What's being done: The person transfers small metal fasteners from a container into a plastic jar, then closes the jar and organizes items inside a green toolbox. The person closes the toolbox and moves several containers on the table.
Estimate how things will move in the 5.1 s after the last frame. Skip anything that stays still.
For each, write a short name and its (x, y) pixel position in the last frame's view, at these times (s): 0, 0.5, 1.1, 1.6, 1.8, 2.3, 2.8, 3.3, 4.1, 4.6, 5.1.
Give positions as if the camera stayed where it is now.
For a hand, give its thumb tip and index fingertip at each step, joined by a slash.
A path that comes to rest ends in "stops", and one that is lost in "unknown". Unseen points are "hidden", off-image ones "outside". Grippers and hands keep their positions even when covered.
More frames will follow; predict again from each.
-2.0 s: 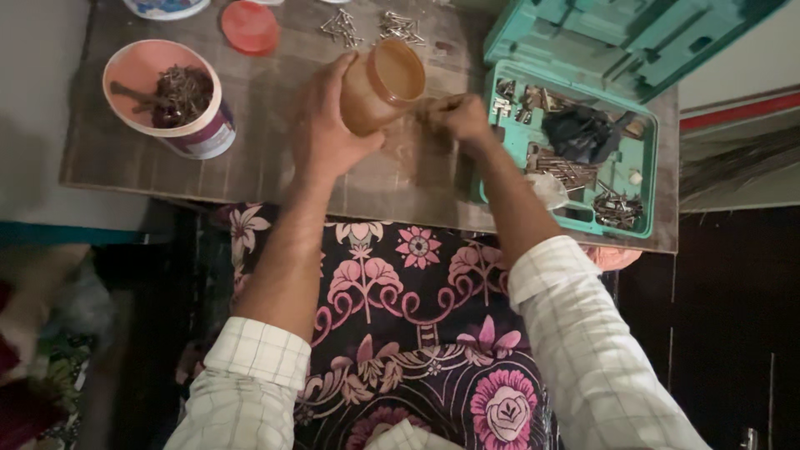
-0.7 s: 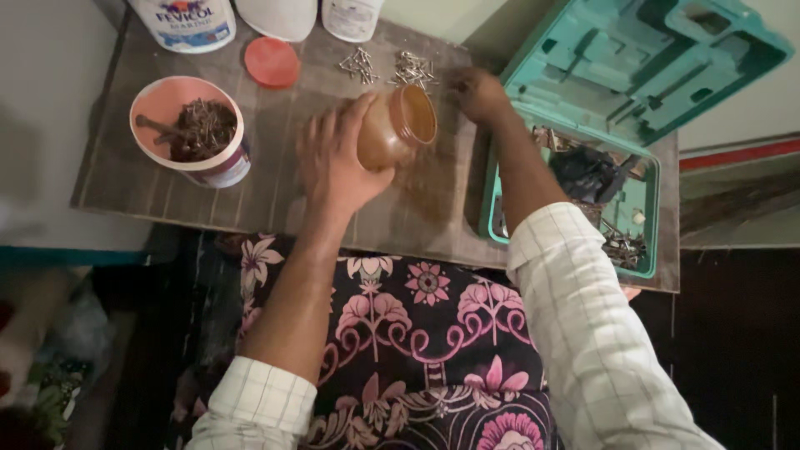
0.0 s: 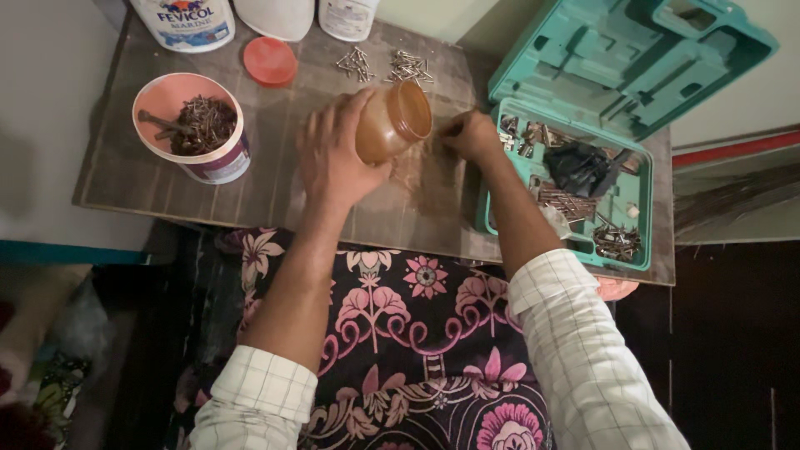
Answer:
amber plastic jar: (391, 122) (399, 126) (350, 98) (361, 97) (364, 99) (380, 114) (386, 119) (387, 120) (387, 128) stops
larger bunch of silver screws: (408, 66) (408, 66) (408, 66) (402, 68) (412, 91) (421, 138) hidden hidden (429, 92) (429, 97) (421, 107)
left hand: (387, 158)/(367, 86) (391, 166)/(376, 93) (362, 131)/(314, 74) (366, 138)/(324, 70) (367, 140)/(327, 72) (380, 153)/(350, 83) (384, 155)/(358, 87) (381, 157)/(357, 87) (385, 167)/(361, 97) stops
right hand: (446, 140)/(448, 130) (455, 100)/(451, 86) (443, 108)/(439, 93) (391, 78)/(393, 51) (406, 92)/(407, 79) (411, 137)/(420, 108) (414, 133)/(422, 105) (424, 125)/(426, 112) (451, 36)/(439, 66) (450, 44)/(444, 75) (439, 66)/(427, 91)

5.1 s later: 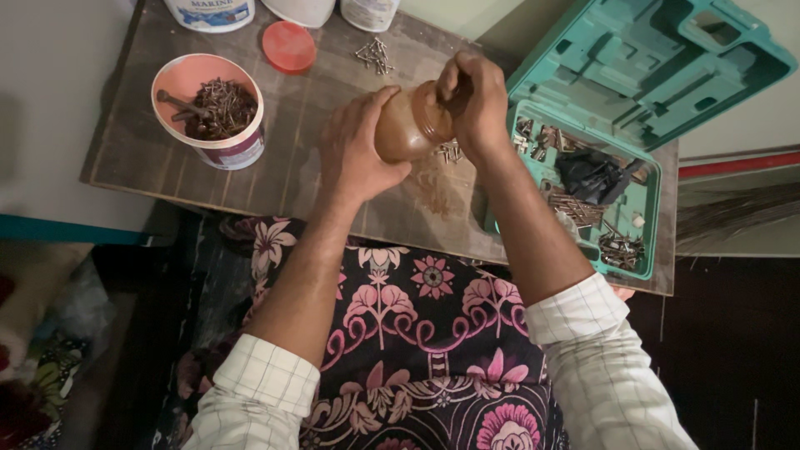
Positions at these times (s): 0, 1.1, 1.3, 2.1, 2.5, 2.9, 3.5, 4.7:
amber plastic jar: (412, 122) (385, 91) (390, 95) (402, 105) (407, 111) (411, 113) (415, 125) (413, 115)
left hand: (406, 162)/(391, 87) (389, 126)/(350, 61) (394, 130)/(355, 67) (398, 140)/(375, 72) (404, 143)/(381, 75) (401, 148)/(383, 79) (405, 162)/(396, 88) (407, 153)/(386, 83)
right hand: (470, 60)/(455, 84) (435, 126)/(447, 105) (411, 135)/(415, 116) (421, 138)/(429, 125) (424, 142)/(431, 134) (440, 125)/(446, 127) (441, 60)/(445, 80) (444, 169)/(437, 152)

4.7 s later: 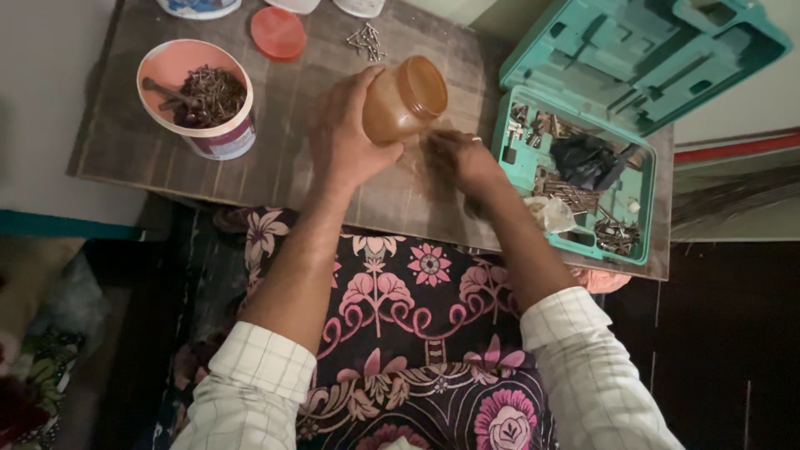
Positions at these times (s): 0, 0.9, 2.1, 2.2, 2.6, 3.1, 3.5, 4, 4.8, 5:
amber plastic jar: (404, 100) (404, 101) (402, 106) (405, 116) (401, 111) (310, 65) (331, 65) (365, 82) (373, 87) (372, 90)
smaller bunch of silver screws: (365, 41) (365, 41) (365, 41) (365, 41) (365, 41) (357, 36) (377, 74) (396, 122) hidden hidden
left hand: (399, 139)/(375, 67) (397, 142)/(376, 67) (396, 144)/(381, 71) (398, 148)/(384, 74) (387, 152)/(374, 79) (329, 104)/(273, 44) (343, 109)/(290, 41) (365, 126)/(330, 52) (366, 128)/(341, 55) (366, 129)/(340, 54)
right hand: (437, 156)/(430, 139) (449, 138)/(449, 133) (447, 155)/(450, 151) (456, 136)/(458, 132) (486, 113)/(482, 100) (361, 53)/(362, 20) (371, 69)/(370, 60) (388, 116)/(391, 100) (395, 116)/(398, 112) (398, 104)/(400, 99)

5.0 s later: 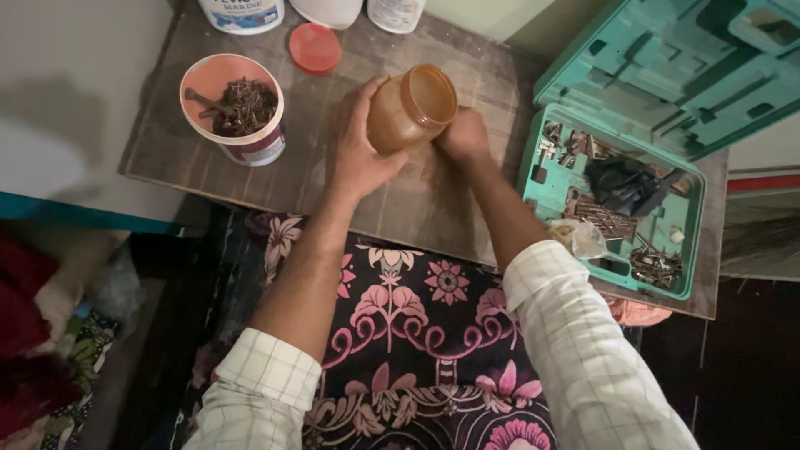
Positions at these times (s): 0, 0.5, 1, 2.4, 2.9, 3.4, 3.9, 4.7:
amber plastic jar: (410, 110) (417, 115) (418, 118) (435, 129) (440, 139) (425, 147) (439, 154) (445, 186)
left hand: (402, 147)/(381, 75) (406, 153)/(391, 82) (412, 154)/(395, 81) (419, 165)/(414, 94) (426, 178)/(415, 103) (369, 123)/(407, 109) (403, 135)/(414, 111) (409, 178)/(444, 140)
right hand: (437, 121)/(440, 116) (468, 40)/(469, 64) (443, 84)/(447, 86) (494, 120)/(500, 110) (427, 189)/(460, 125) (411, 188)/(464, 129) (464, 174)/(477, 125) (441, 228)/(478, 142)

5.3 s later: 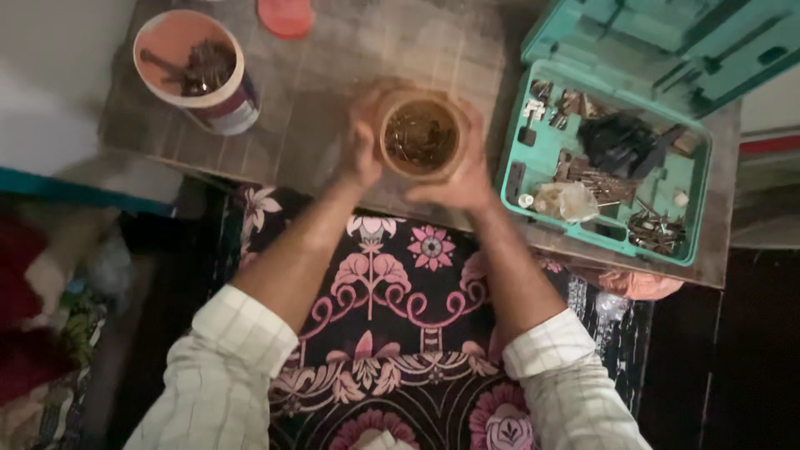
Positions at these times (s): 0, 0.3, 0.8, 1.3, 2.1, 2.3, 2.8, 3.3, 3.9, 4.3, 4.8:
amber plastic jar: (420, 135) (428, 121) (436, 112) (426, 117) (426, 118) (429, 128) (417, 119) (431, 119) (394, 80) outside (294, 14)
red jar lid: (286, 14) (286, 14) (301, 14) (445, 93) (462, 89) (468, 98) (471, 97) (461, 91) (397, 29) outside outside
left hand: (364, 141)/(405, 94) (372, 53)/(374, 32) (316, 29)/(294, 0) (441, 125)/(449, 66) (462, 131)/(481, 57) (498, 128)/(489, 70) (483, 123)/(506, 74) (470, 108)/(469, 75) (411, 64)/outside outside (382, 126)/(386, 115)
right hand: (414, 200)/(458, 107) (407, 166)/(452, 90) (422, 154)/(462, 80) (418, 148)/(460, 76) (424, 146)/(460, 79) (424, 151)/(446, 89) (424, 144)/(455, 82) (422, 139)/(457, 81) (421, 150)/(464, 66) (423, 145)/(434, 97) (433, 135)/(438, 129)

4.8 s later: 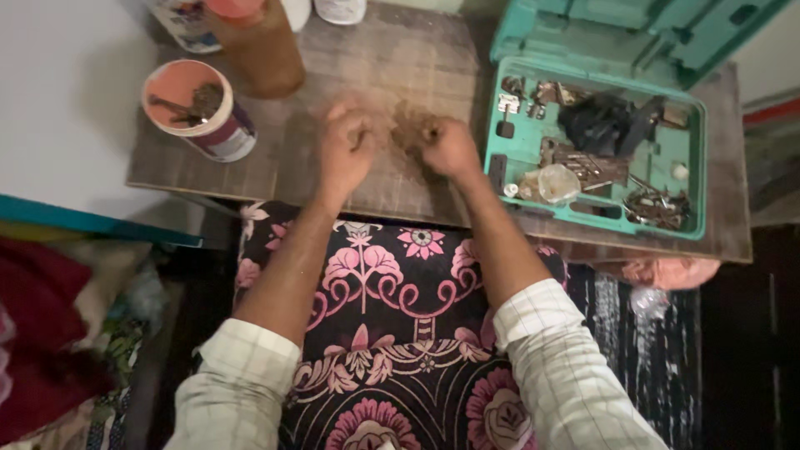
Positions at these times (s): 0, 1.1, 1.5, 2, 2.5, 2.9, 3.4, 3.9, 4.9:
green toolbox tray: (596, 148) (598, 151) (519, 145) (473, 136) stops
small clear plastic bag: (551, 184) (551, 184) (551, 184) (551, 184) (551, 184) (425, 168) (432, 181) (421, 178) (449, 178)
black plastic bag: (608, 124) (608, 124) (608, 124) (608, 124) (608, 124) (608, 124) (608, 124) (608, 124) (475, 110)
left hand: (367, 135)/(369, 125) (504, 156)/(502, 134) (417, 157)/(425, 133) (375, 130)/(362, 104) (425, 168)/(428, 132) (425, 171)/(427, 153) (423, 192)/(426, 176) (416, 200)/(417, 190) (452, 189)/(460, 152)
right hand: (419, 139)/(424, 134) (694, 185)/(698, 192) (628, 177)/(629, 179) (623, 141)/(626, 141) outside (434, 181)/(441, 163) (454, 181)/(447, 169) (434, 196)/(431, 190) (475, 119)/(495, 95)

